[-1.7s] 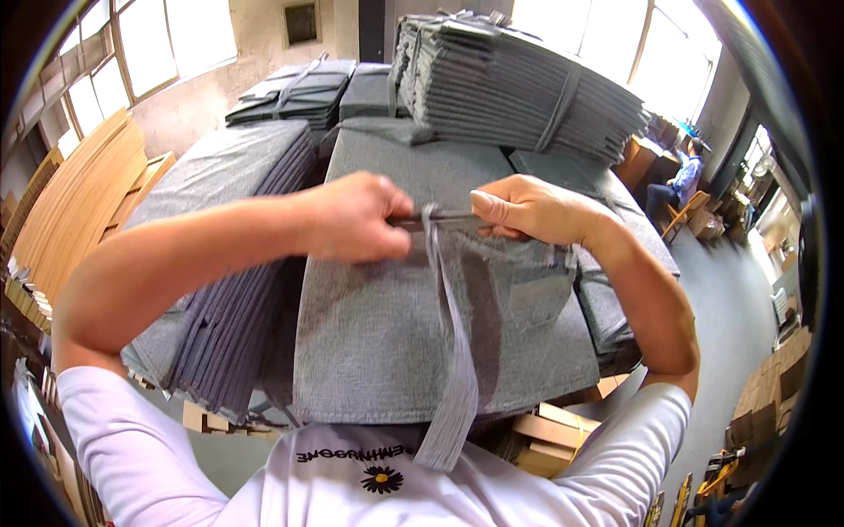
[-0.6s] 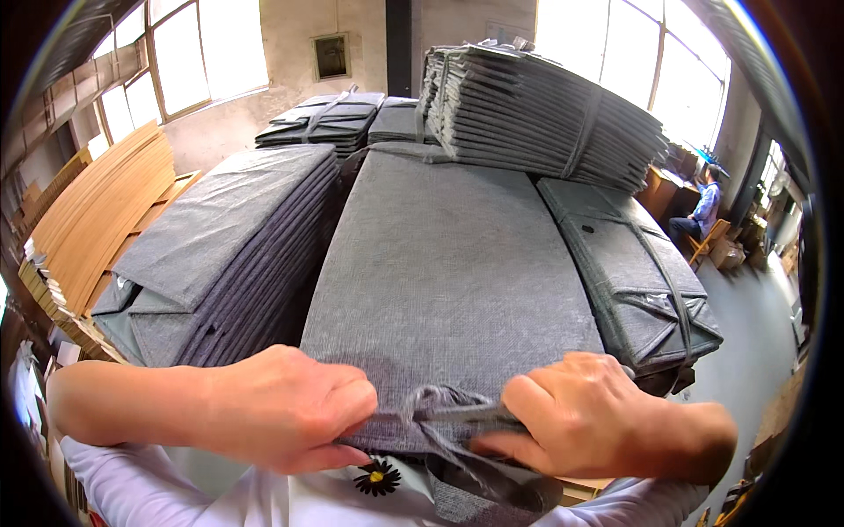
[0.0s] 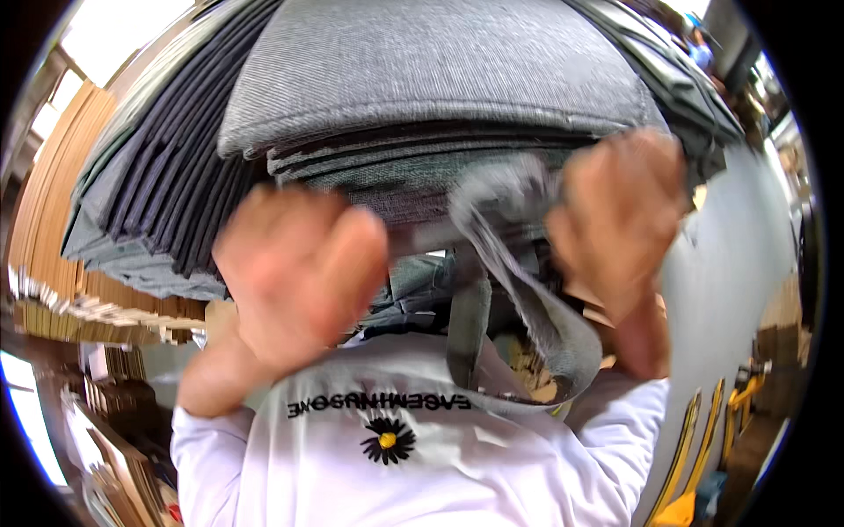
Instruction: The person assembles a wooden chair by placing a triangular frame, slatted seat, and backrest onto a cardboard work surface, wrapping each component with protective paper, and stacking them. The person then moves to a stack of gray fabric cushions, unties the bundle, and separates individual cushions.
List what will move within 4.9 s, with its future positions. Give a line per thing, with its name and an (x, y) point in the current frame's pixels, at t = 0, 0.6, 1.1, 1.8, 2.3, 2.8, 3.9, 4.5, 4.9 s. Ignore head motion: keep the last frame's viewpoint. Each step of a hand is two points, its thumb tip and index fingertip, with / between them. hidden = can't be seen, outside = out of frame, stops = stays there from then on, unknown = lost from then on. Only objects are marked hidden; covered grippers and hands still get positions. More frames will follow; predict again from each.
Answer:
gray knotted fabric strap: (475, 217) (498, 266) hidden hidden hidden hidden hidden hidden hidden
bundle of gray fabric cushions: outside outside outside outside outside outside outside (217, 56) (83, 75)
left hand: (375, 239)/(352, 249) (382, 302)/(379, 301) (223, 404)/(274, 338) outside outside outside unknown
right hand: (571, 177)/(575, 172) (509, 304)/(529, 325) outside outside outside outside unknown

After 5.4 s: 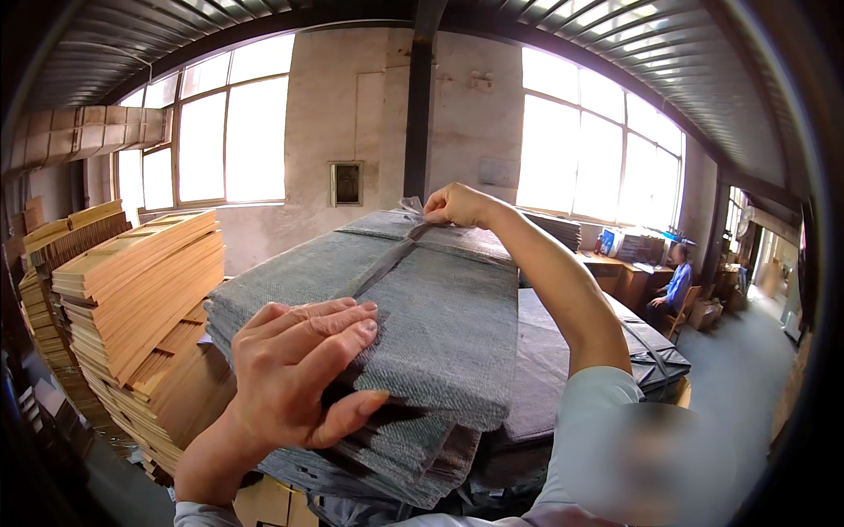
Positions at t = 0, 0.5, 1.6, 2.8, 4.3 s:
bundle of gray fabric cushions: (389, 329) (389, 329) (376, 345) (376, 345) (400, 355)
gray fabric tie strap: (415, 229) (421, 225) (430, 198) (395, 219) (312, 375)
left hand: (387, 388)/(362, 335) (388, 394)/(358, 342) (441, 173)/(431, 179) (384, 186)/(384, 183) (398, 437)/(362, 329)
right hand: (421, 223)/(424, 219) (407, 198)/(415, 202) (429, 165)/(425, 171) (439, 229)/(435, 234) (490, 264)/(517, 260)

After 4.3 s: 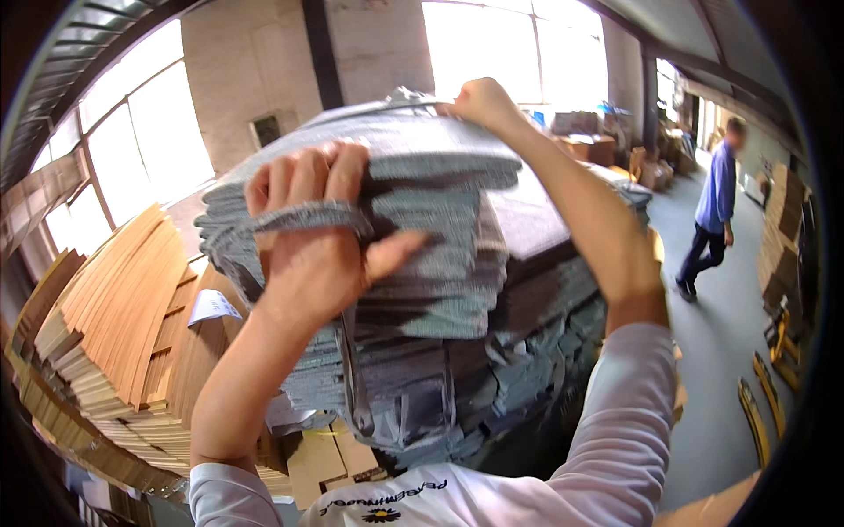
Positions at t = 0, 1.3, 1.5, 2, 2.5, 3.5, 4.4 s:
bundle of gray fabric cushions: (382, 217) (417, 200) (416, 196) (421, 204) (308, 212) (315, 215) (315, 215)
gray fabric tie strap: (316, 215) (333, 133) (340, 131) (350, 111) (262, 137) (248, 72) hidden
left hand: (419, 240)/(353, 145) (313, 159)/(331, 160) (328, 164)/(342, 170) (331, 145)/(355, 158) (228, 182)/(245, 200) (187, 97)/(199, 112) (161, 203)/(206, 207)
right hand: (436, 116)/(459, 110) (436, 89)/(443, 83) (397, 93)/(415, 96) (385, 77)/(403, 78) (313, 88)/(331, 85) (350, 50)/(371, 40) (457, 68)/(485, 102)

